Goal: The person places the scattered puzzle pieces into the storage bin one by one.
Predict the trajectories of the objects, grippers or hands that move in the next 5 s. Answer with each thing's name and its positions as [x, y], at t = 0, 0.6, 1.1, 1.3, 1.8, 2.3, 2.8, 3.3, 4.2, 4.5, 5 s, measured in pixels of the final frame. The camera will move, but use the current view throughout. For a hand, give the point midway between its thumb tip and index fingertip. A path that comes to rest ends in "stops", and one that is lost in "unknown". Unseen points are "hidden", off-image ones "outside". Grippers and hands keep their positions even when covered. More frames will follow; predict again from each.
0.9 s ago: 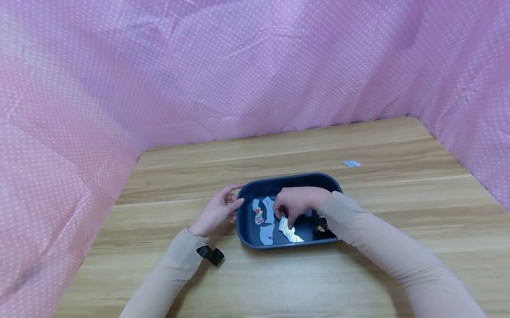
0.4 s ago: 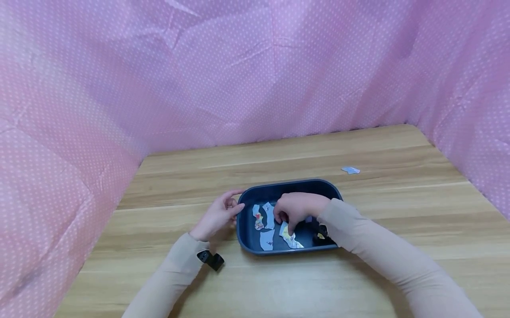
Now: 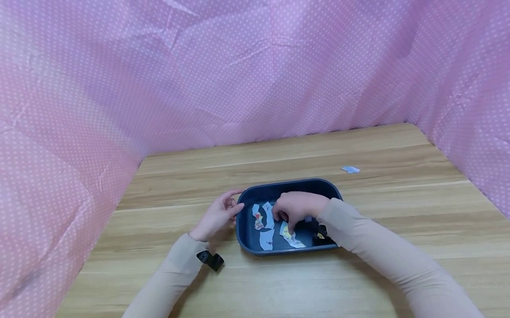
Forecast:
right hand: [281, 232] [277, 230] [269, 213] [271, 205] [305, 158] [334, 153] [343, 159] [345, 166] [344, 173] [345, 172] [345, 160]

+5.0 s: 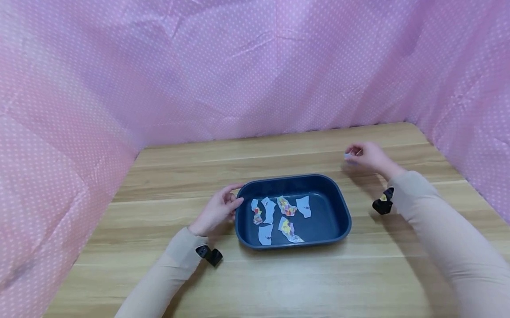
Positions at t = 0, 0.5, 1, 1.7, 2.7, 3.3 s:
small white puzzle piece: [350, 158] [331, 155] [301, 172] [289, 205] [300, 223] [304, 234]
right hand: [346, 157] [327, 152] [298, 170] [287, 204] [297, 223] [299, 230]

